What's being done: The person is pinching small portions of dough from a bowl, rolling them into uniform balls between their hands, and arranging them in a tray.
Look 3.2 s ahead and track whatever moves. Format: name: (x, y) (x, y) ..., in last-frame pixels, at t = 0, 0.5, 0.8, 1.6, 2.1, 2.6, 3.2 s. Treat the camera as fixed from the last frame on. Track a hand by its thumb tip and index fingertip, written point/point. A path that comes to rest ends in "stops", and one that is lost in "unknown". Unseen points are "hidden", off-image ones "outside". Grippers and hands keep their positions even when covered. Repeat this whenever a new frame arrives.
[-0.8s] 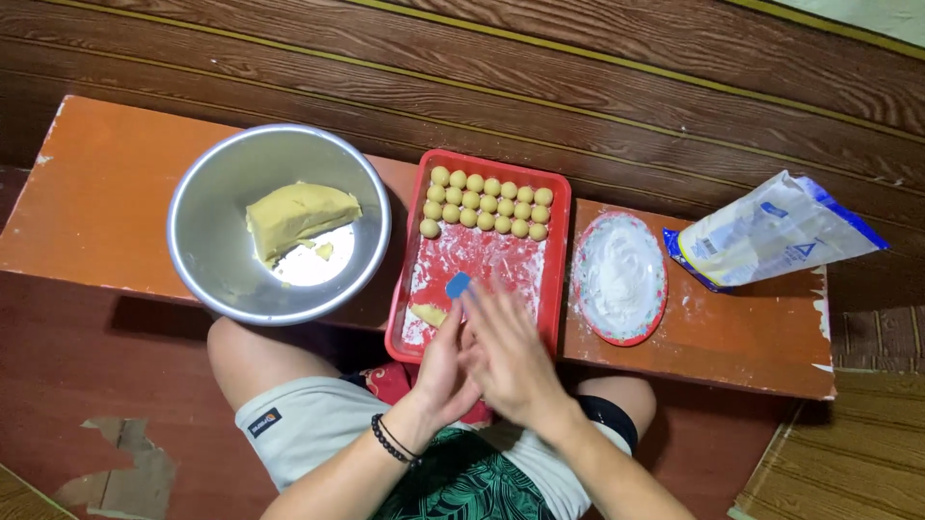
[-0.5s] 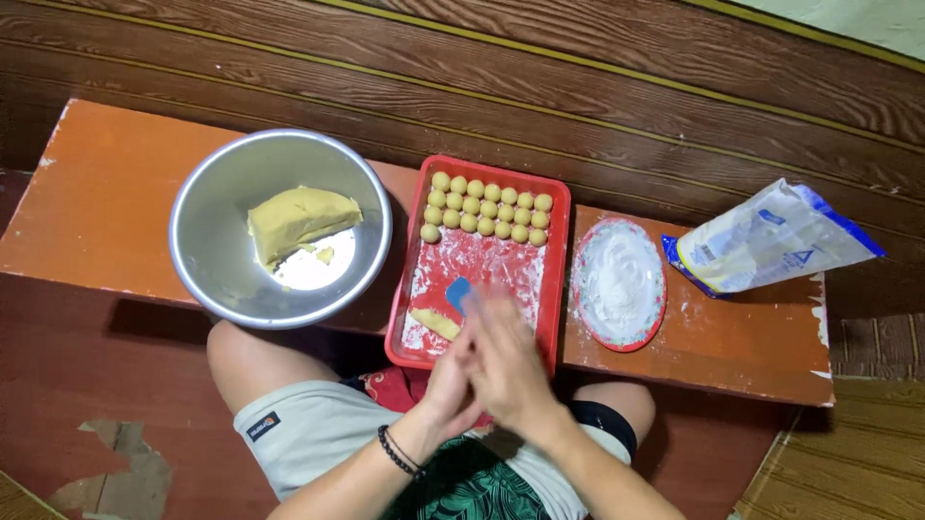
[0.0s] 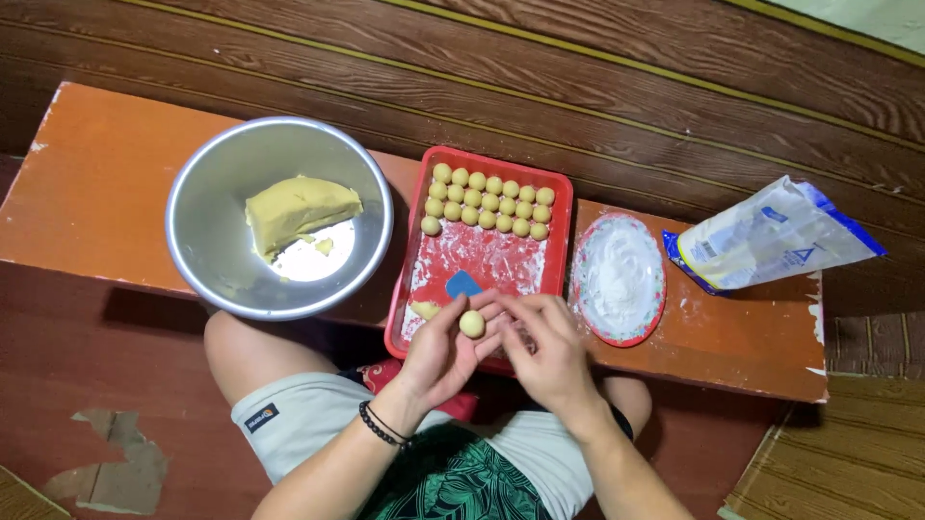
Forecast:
small yellow dough ball: (471, 324) (471, 334) (468, 306) (451, 230) stops
left hand: (467, 296)/(500, 292) (467, 297)/(495, 289) (441, 288)/(465, 280) (442, 322)/(456, 312) (433, 318)/(447, 310) (437, 330)/(452, 323) (447, 332)/(462, 324)
right hand: (498, 327)/(499, 299) (472, 350)/(473, 315) (465, 323)/(468, 294) (448, 242)/(456, 221) (449, 250)/(454, 225) (425, 254)/(430, 245) (471, 248)/(471, 247)

